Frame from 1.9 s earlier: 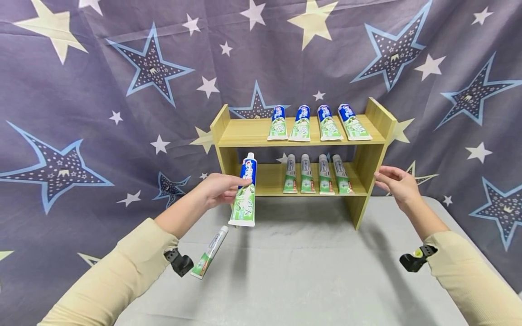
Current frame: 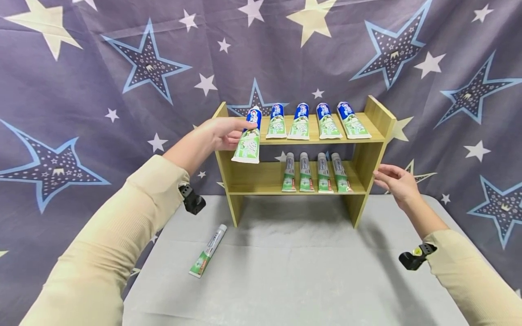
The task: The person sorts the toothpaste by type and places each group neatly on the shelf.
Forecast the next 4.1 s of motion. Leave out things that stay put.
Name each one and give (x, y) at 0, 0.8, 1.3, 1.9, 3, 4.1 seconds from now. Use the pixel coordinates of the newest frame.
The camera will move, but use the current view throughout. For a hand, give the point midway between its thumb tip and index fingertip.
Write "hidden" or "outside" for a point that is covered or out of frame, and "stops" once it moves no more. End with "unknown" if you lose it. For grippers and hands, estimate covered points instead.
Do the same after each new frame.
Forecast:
blue and green toothpaste tube: (250, 136) (252, 125) (254, 124) stops
left hand: (248, 129) (249, 121) (251, 119) (238, 113) (242, 117) (230, 152)

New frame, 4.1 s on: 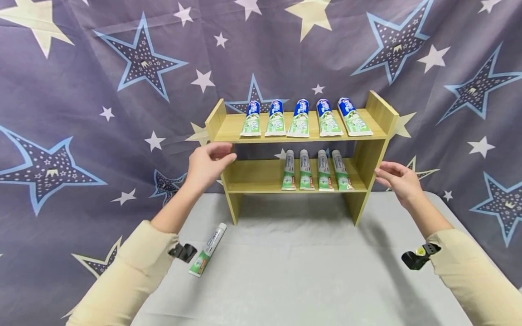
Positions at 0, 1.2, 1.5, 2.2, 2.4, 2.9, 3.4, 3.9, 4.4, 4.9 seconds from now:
slim white and green toothpaste tube: (208, 250) (208, 250) (209, 249) (212, 250) (213, 250) (216, 253) (228, 255) (241, 256) (249, 251) (254, 245)
left hand: (228, 151) (206, 233) (205, 239) (210, 243) (212, 244) (214, 246) (226, 248) (238, 248) (246, 242) (252, 236)

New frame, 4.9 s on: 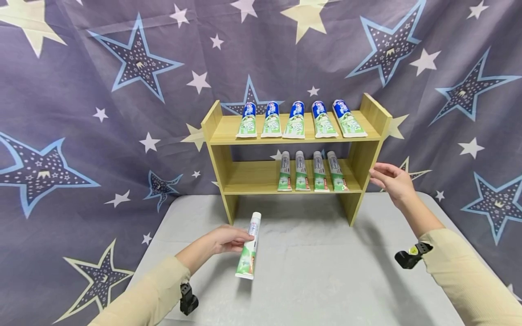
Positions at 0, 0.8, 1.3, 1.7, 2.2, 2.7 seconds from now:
slim white and green toothpaste tube: (250, 246) (257, 223) (258, 205) (259, 193) (264, 184) (266, 175)
left hand: (248, 237) (255, 215) (256, 198) (256, 188) (262, 180) (262, 172)

